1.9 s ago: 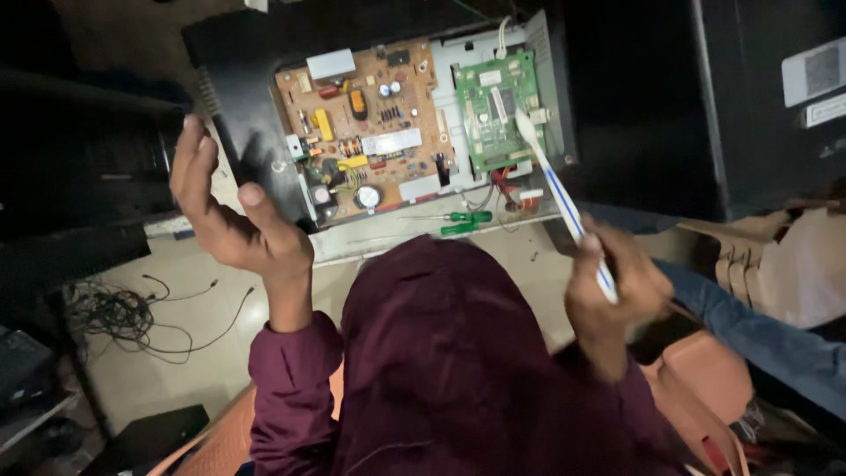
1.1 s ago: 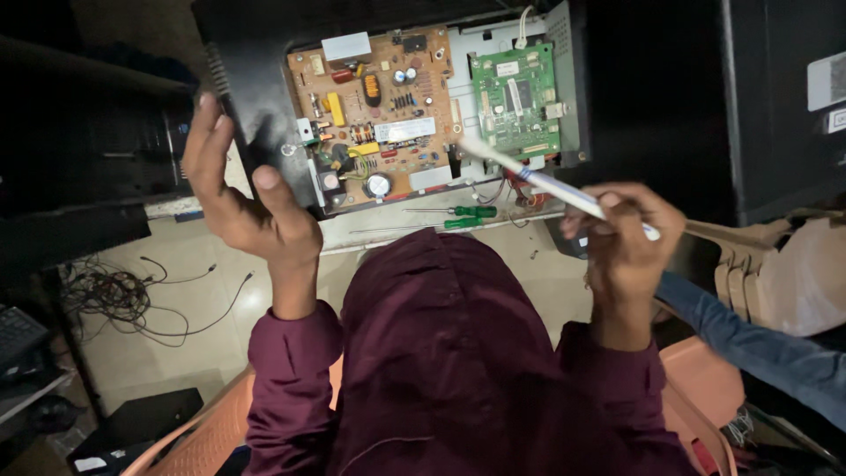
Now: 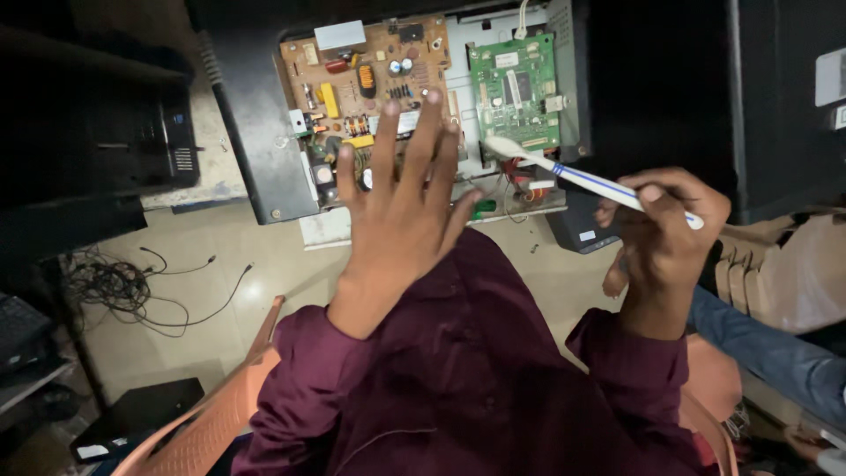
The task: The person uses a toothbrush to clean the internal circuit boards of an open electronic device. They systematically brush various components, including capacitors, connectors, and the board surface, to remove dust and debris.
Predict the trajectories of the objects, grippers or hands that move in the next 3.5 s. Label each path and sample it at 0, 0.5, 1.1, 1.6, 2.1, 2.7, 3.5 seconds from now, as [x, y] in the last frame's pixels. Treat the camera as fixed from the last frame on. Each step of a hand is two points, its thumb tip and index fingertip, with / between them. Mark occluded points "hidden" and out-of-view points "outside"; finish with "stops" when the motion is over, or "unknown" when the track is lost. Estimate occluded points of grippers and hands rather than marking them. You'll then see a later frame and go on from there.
white and blue toothbrush: [590, 181] [549, 177] [504, 224] [499, 226] [632, 196] [498, 121] [452, 83]
left hand: [466, 190]/[437, 144] [450, 174]/[447, 171] [446, 175]/[451, 183] [447, 177]/[448, 187] [433, 186]/[412, 156] [259, 173]/[199, 125] [268, 168]/[208, 122]
right hand: [646, 187]/[622, 187] [598, 178]/[581, 173] [537, 258]/[537, 243] [518, 254]/[521, 244] [677, 242]/[655, 227] [544, 132]/[531, 121] [520, 95]/[496, 93]

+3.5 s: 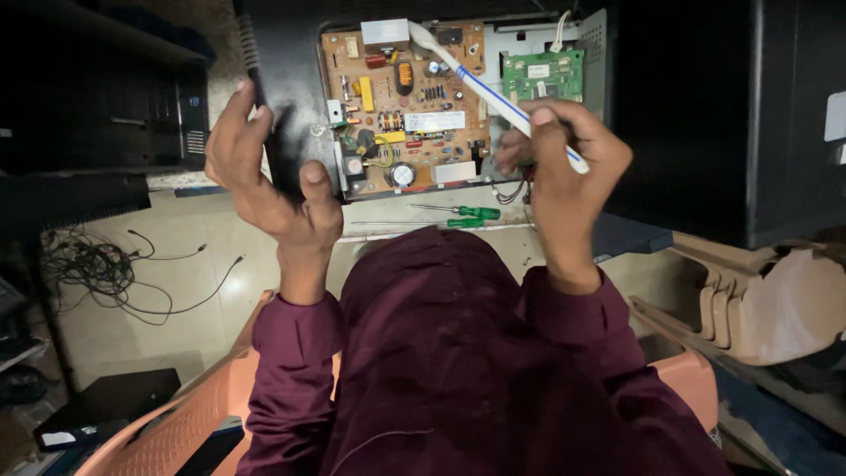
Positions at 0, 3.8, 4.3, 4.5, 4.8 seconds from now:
white and blue toothbrush: [494, 98] hidden hidden hidden [424, 27]

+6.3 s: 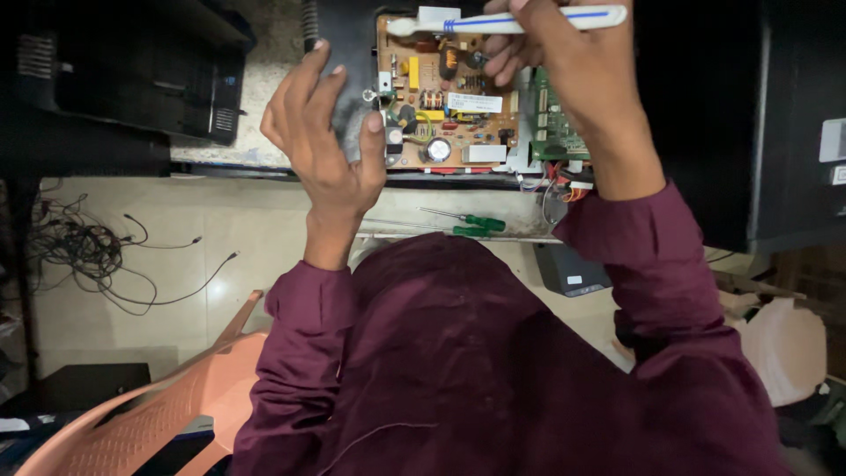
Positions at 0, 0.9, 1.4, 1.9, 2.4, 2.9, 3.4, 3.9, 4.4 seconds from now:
white and blue toothbrush: [502, 22] [411, 110] [424, 143] [460, 142] [506, 97] [580, 94] [616, 71] [589, 65] [599, 89]
left hand: [376, 111]/[338, 72] [353, 128]/[330, 76] [349, 123]/[326, 73] [355, 120]/[328, 72] [359, 115]/[331, 67] [361, 119]/[334, 73] [371, 122]/[342, 79] [374, 120]/[345, 79] [378, 112]/[345, 71]
right hand: outside/[482, 4] [360, 192]/[414, 123] [383, 208]/[428, 146] [430, 193]/[463, 144] [510, 118]/[503, 96] [587, 77]/[570, 83] [654, 50]/[633, 50] [634, 46]/[611, 48] [647, 72]/[626, 71]

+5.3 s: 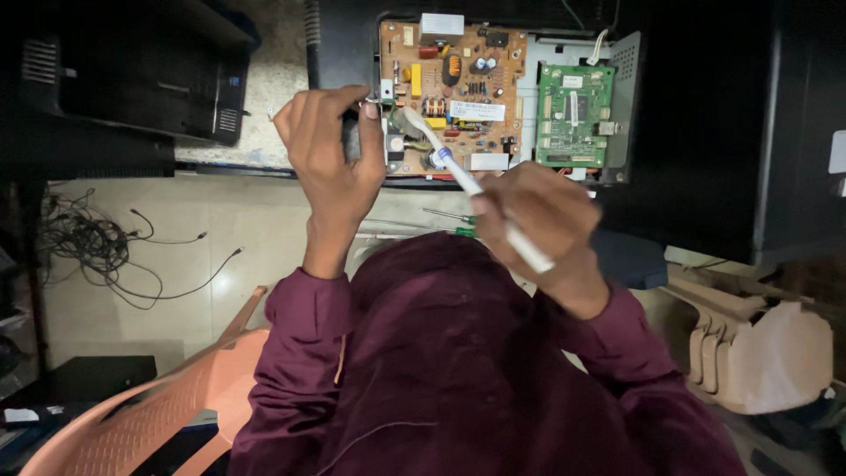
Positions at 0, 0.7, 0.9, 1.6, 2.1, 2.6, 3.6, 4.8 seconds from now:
white and blue toothbrush: [473, 188] [452, 213] [440, 184] [476, 201] [421, 211] [472, 229] [490, 246] [451, 251]
green-yellow ground wire with ring terminal: [385, 102] [384, 104] [383, 101] [383, 103] [378, 110] [384, 112] [385, 110] [396, 123]
left hand: [368, 108]/[364, 95] [368, 108]/[362, 97] [368, 107]/[363, 95] [365, 108]/[361, 96] [364, 114]/[359, 104] [365, 114]/[361, 103] [368, 113]/[362, 101] [383, 126]/[375, 124]
right hand: [476, 197]/[484, 196] [445, 223]/[456, 201] [449, 218]/[459, 199] [478, 204]/[476, 189] [427, 254]/[430, 226] [494, 239]/[490, 228] [503, 263]/[484, 253] [477, 277]/[451, 269]

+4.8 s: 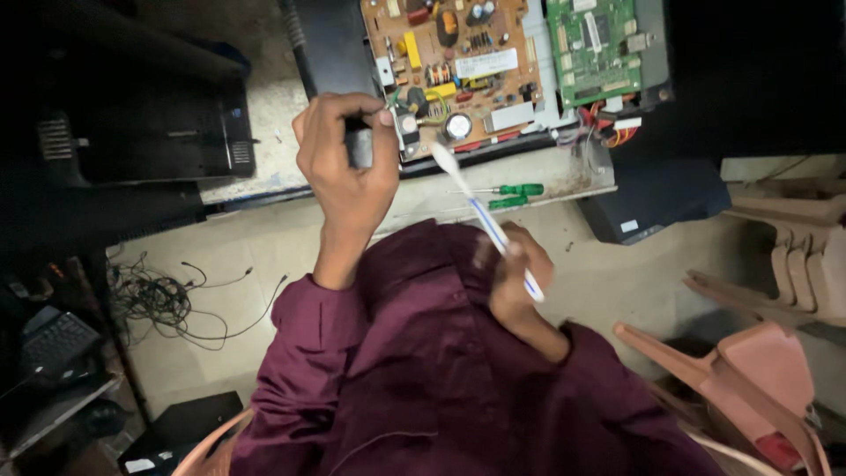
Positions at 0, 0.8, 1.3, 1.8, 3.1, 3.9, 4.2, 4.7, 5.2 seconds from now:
white and blue toothbrush: [485, 219] [569, 205] [525, 200] [564, 193] [524, 203] [546, 200] [673, 174] [606, 88] [568, 93]
right hand: [518, 240]/[490, 238] [608, 214]/[578, 214] [568, 216]/[542, 211] [605, 210]/[578, 210] [562, 220]/[536, 216] [571, 231]/[577, 216] [733, 165]/[719, 155] [626, 60]/[609, 70] [609, 71]/[596, 73]

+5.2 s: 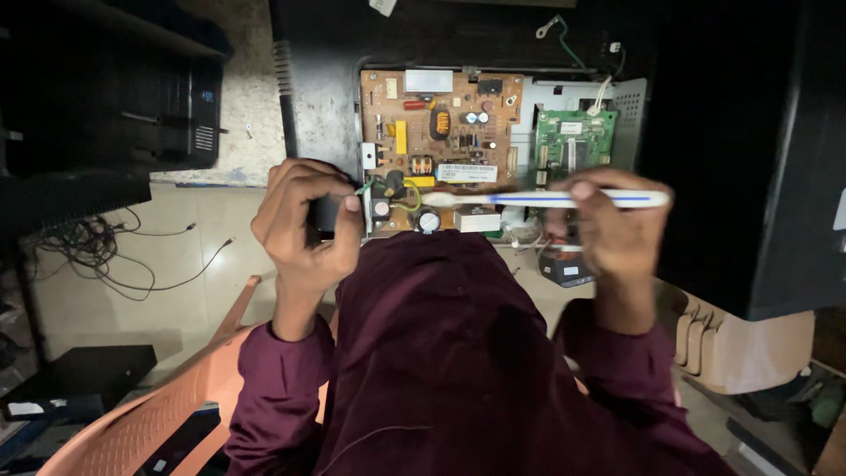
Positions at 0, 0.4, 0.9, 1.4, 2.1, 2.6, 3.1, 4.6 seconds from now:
white and blue toothbrush: [542, 200] [594, 201] [550, 200] [639, 174] [639, 112] [684, 104] [562, 26] [608, 31]
green-yellow ground wire with ring terminal: [368, 186] [368, 186] [368, 186] [371, 186] [367, 190] [362, 184] [359, 171] [366, 175]
left hand: [350, 193]/[340, 192] [349, 194]/[339, 193] [349, 193]/[340, 191] [353, 193]/[344, 192] [348, 196]/[341, 196] [345, 190]/[337, 193] [334, 176]/[326, 172] [345, 171]/[331, 159]
right hand: [583, 193]/[571, 191] [611, 176]/[594, 184] [599, 184]/[586, 190] [685, 140]/[669, 162] [707, 87]/[684, 107] [742, 101]/[722, 108] [690, 6]/[675, 5] [614, 57]/[614, 43]

